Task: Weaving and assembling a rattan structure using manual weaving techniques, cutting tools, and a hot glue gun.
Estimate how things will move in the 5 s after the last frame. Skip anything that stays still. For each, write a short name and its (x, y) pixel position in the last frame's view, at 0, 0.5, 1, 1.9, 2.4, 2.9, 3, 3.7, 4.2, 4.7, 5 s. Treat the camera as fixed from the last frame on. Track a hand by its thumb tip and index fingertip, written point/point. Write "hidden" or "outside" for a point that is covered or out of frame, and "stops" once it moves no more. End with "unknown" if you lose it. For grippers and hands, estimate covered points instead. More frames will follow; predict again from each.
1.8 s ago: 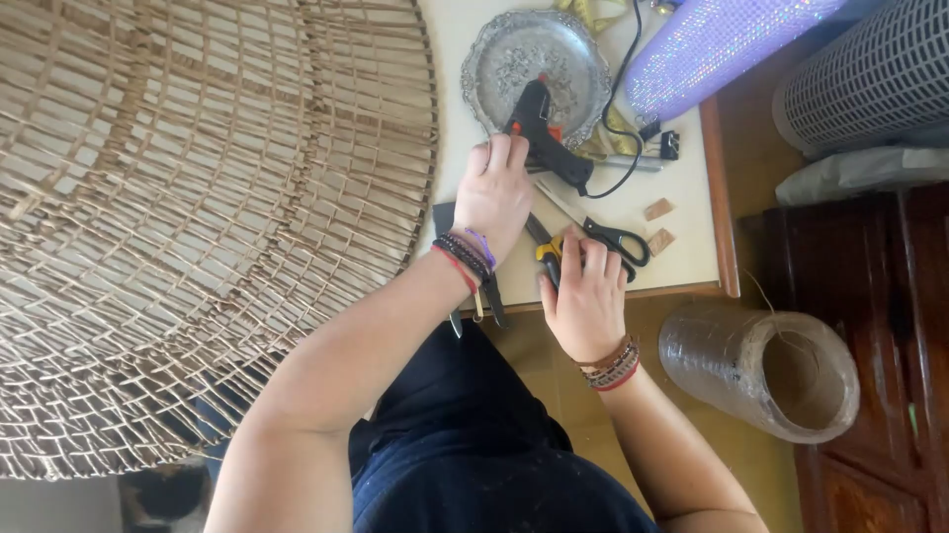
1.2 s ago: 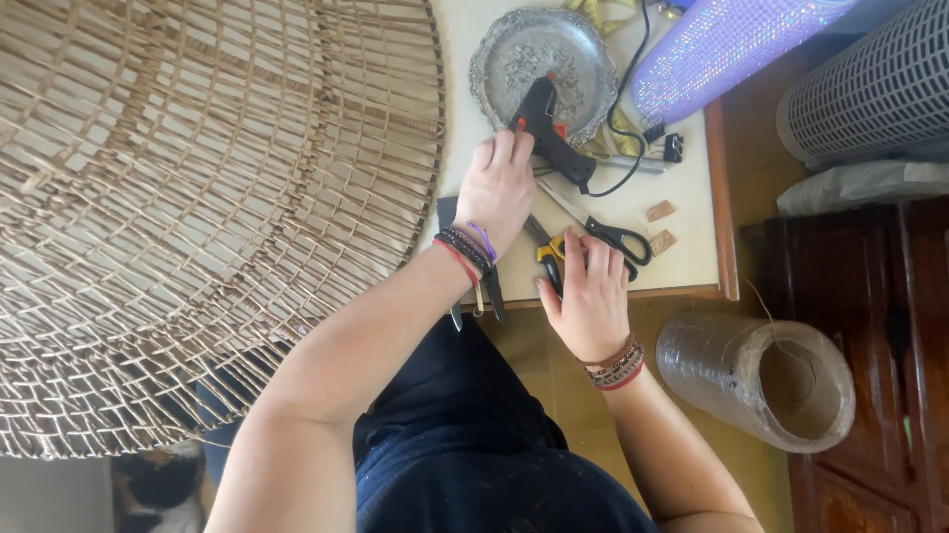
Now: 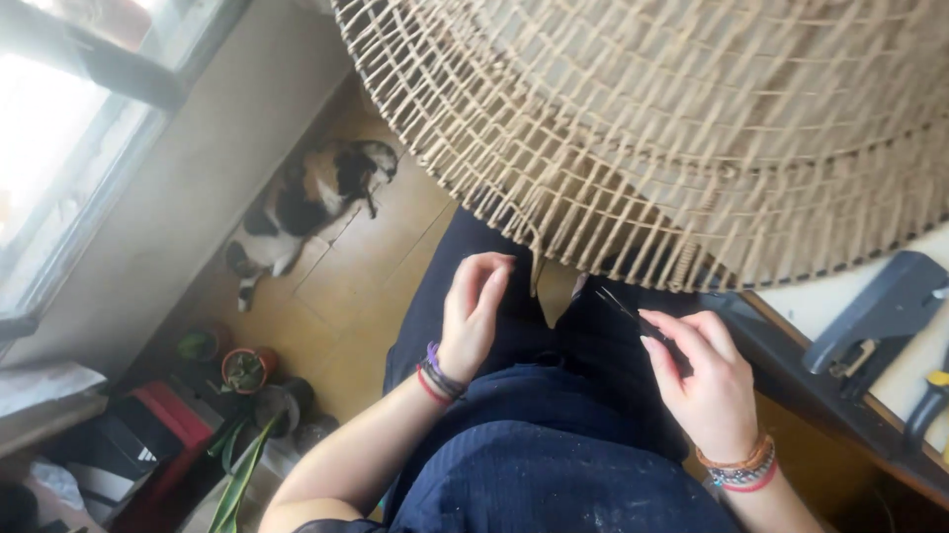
black tweezers: (630, 314) (581, 286) (571, 282) (565, 279) (553, 274) (555, 271) (559, 277) (562, 277) (563, 277) (568, 291) (563, 287)
left hand: (502, 278)/(507, 266) (528, 272)/(545, 262) (521, 281)/(539, 260) (521, 282)/(537, 258) (529, 267)/(529, 255) (527, 267)/(527, 254) (527, 268)/(528, 257) (528, 264)/(527, 256) (528, 274)/(528, 260) (524, 279)/(536, 265) (523, 277)/(534, 271)
right hand: (650, 343)/(646, 315) (605, 310)/(596, 281) (596, 303)/(580, 273) (590, 303)/(578, 276) (584, 302)/(567, 269) (593, 295)/(566, 270) (584, 302)/(569, 278) (581, 294)/(567, 276) (586, 301)/(571, 272) (596, 316)/(583, 289) (589, 311)/(577, 284)

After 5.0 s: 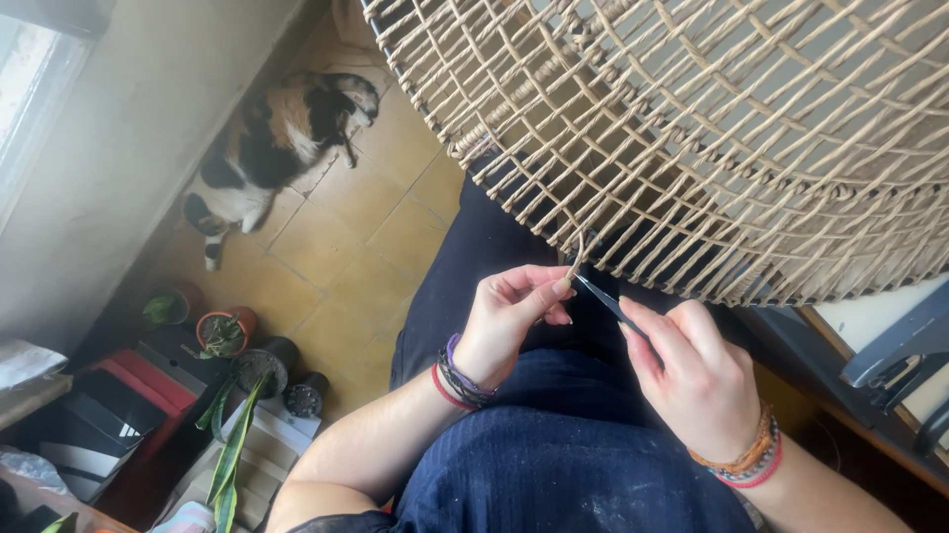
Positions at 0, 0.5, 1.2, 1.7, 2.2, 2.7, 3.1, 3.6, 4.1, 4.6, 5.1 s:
black tweezers: (608, 302) (606, 299) (613, 302) (619, 309) (618, 305) (614, 302) (703, 315) (935, 392) (937, 338) stops
dark grey plier stapler: (908, 346) (908, 346) (908, 346) (908, 346) (908, 346) (908, 346) (908, 346) (908, 346) (863, 361) (794, 349) (785, 350)
loose rattan strand: (575, 268) (576, 268) (576, 268) (579, 270) (579, 266) (580, 265) (571, 259) (545, 280) stops
left hand: (558, 285)/(568, 276) (562, 290)/(571, 278) (564, 297)/(572, 280) (570, 295)/(574, 286) (569, 293)/(571, 286) (574, 291)/(574, 277) (585, 292)/(588, 275) (880, 414)/(838, 357) (807, 381)/(768, 405) (747, 423)/(697, 444) (542, 289)/(565, 299)
right hand: (637, 330)/(627, 302) (640, 330)/(627, 301) (637, 326)/(628, 305) (637, 333)/(632, 309) (632, 327)/(625, 302) (641, 328)/(632, 299) (721, 349)/(742, 330) (938, 450)/outside (919, 403)/outside (733, 424)/(707, 342) (734, 410)/(699, 389)

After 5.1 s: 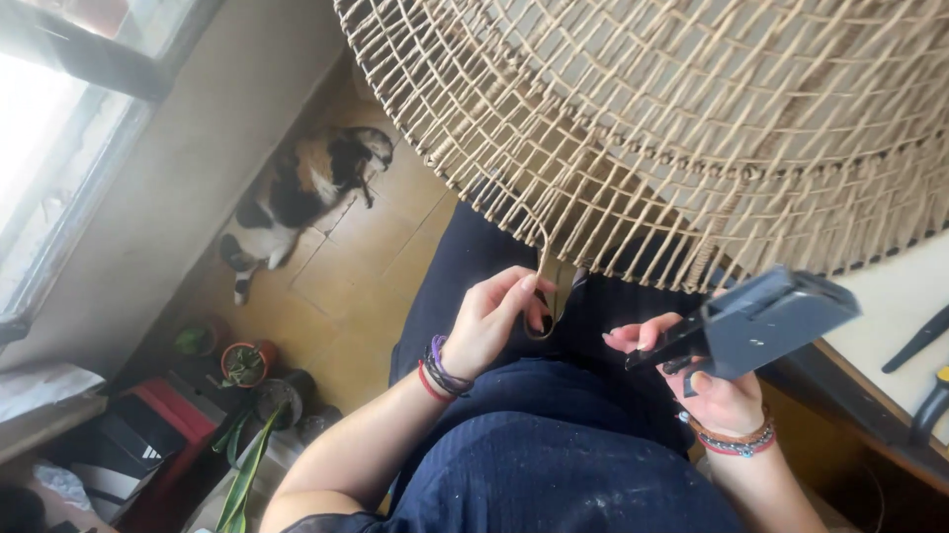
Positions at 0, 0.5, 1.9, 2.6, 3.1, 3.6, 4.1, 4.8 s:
dark grey plier stapler: (749, 326) (590, 310) (570, 314) (587, 325) (809, 347) (924, 315) stops
yellow and black pliers: (937, 392) (937, 392) (937, 392) (937, 392) (937, 392) (937, 392) outside (664, 312)
loose rattan strand: (540, 275) (537, 267) (524, 249) (532, 248) (603, 255) (731, 310) (731, 310) (559, 255)
left hand: (529, 279)/(552, 290) (520, 271)/(531, 286) (518, 270)/(524, 276) (526, 277)/(531, 285) (633, 321)/(591, 334) (749, 388)/(745, 384) (756, 399)/(763, 391) (548, 250)/(566, 248)
right hand: (701, 378)/(668, 360) (580, 336)/(583, 310) (545, 332)/(558, 302) (573, 347)/(580, 310) (772, 403)/(803, 323) (853, 330)/outside (912, 427)/outside (663, 353)/(644, 315)

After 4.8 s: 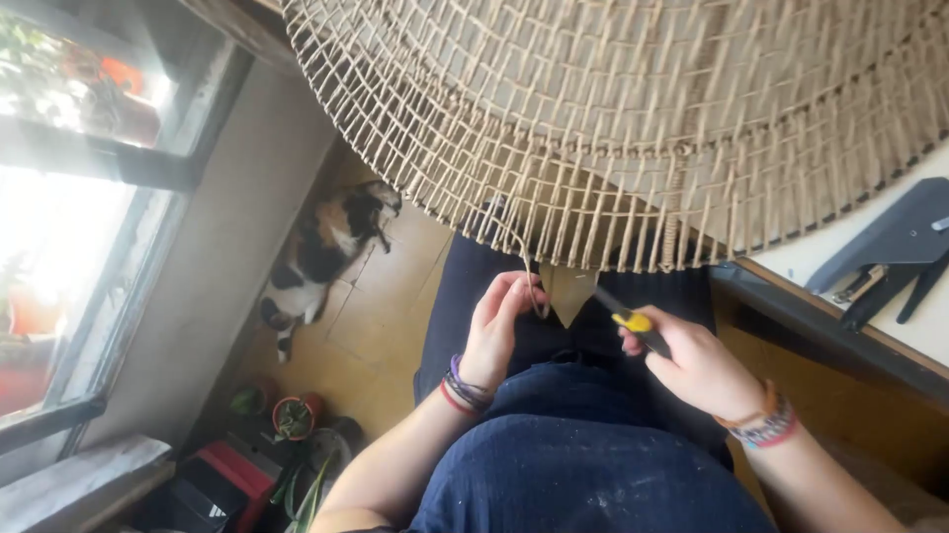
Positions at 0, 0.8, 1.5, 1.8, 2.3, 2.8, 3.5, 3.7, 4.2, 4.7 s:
yellow and black pliers: (635, 321) (584, 296) (651, 327) (878, 373) (902, 357) stops
loose rattan strand: (531, 284) (531, 274) (546, 285) (484, 307) stops
left hand: (519, 282)/(537, 277) (518, 274)/(525, 271) (553, 281)/(542, 289) (712, 343)/(693, 345) (915, 467)/(917, 466) (938, 481)/(941, 480) outside (941, 489)/(948, 491) outside outside
right hand: (649, 360)/(625, 326) (607, 315)/(589, 289) (673, 362)/(652, 311) (844, 400)/(877, 374) outside outside outside outside outside outside

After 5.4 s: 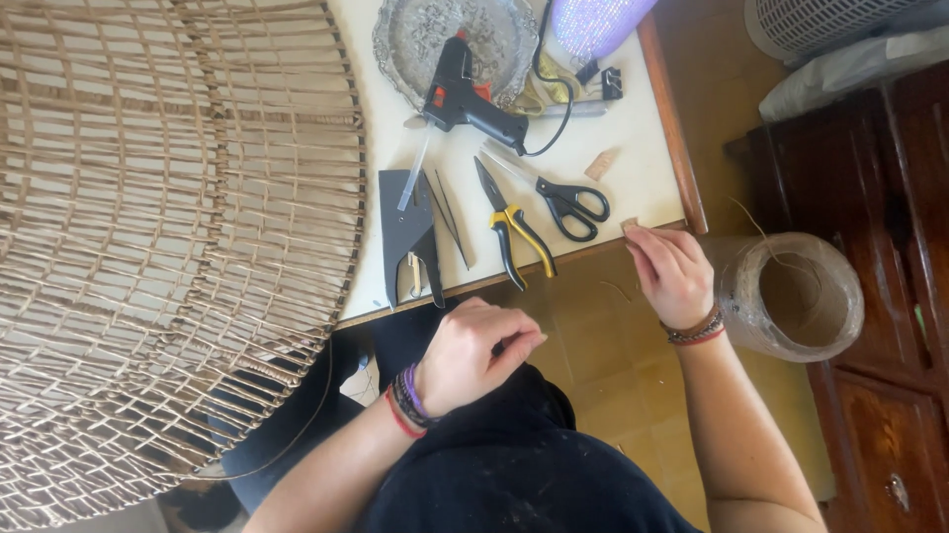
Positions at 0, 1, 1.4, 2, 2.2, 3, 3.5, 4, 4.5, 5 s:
black hot glue gun: (457, 96) (439, 106) (448, 90) (440, 298) (415, 327) (407, 330) (406, 330) (406, 324) (418, 318) (419, 320)
small tan paper piece: (630, 227) (358, 349) (309, 354) (263, 386) (252, 392) (248, 397) (257, 393) (267, 388) (272, 383) (280, 382)
left hand: (537, 331)/(537, 344) (355, 348)/(377, 354) (304, 350)/(329, 358) (280, 375)/(279, 374) (274, 374)/(262, 386) (267, 375)/(259, 394) (273, 370)/(265, 392) (285, 370)/(274, 385) (290, 364)/(280, 390) (300, 365)/(290, 385)
right hand: (632, 240)/(628, 228) (487, 139)/(475, 93) (470, 104)/(500, 92) (490, 329)/(464, 286) (467, 332)/(451, 284) (453, 332)/(447, 288) (452, 333)/(444, 293) (450, 327)/(450, 286) (455, 326)/(461, 283) (459, 326)/(461, 277)

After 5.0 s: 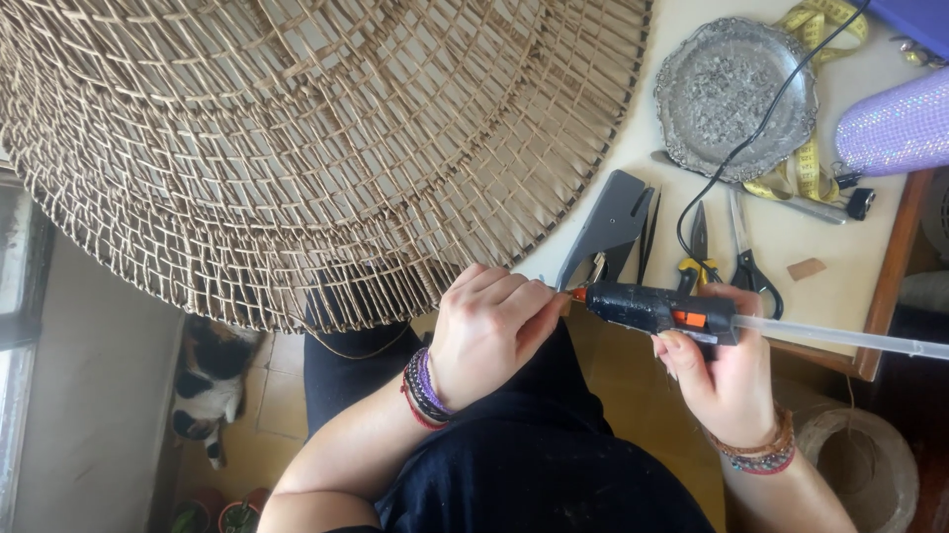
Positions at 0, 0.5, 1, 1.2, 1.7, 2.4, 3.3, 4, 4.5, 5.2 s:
black hot glue gun: (663, 312) (664, 319) (681, 301) (695, 241) (700, 147) hidden hidden hidden hidden hidden
small tan paper piece: (566, 302) (568, 306) (567, 309) (554, 303) (436, 320) (306, 325) (295, 315) (297, 308) (300, 311) (294, 316)
loose rattan strand: (356, 357) (356, 357) (356, 357) (356, 357) (356, 357) (309, 327) (281, 331) (286, 329) (287, 330) (293, 322)
left hand: (560, 295)/(543, 307) (559, 298)/(548, 305) (561, 301)/(555, 305) (553, 293)/(544, 306) (419, 316)/(438, 326) (290, 329)/(305, 321) (283, 310)/(303, 306) (289, 311)/(303, 301) (294, 311)/(307, 305) (273, 333)/(300, 313)
right hand: (670, 335)/(695, 295) (664, 341)/(703, 302) (684, 319)/(695, 289) (687, 263)/(724, 232) (695, 211)/(680, 166) (330, 325)/(331, 348) (305, 340)/(315, 363) (316, 337)/(324, 359) (315, 340)/(325, 361) (325, 328)/(333, 351)

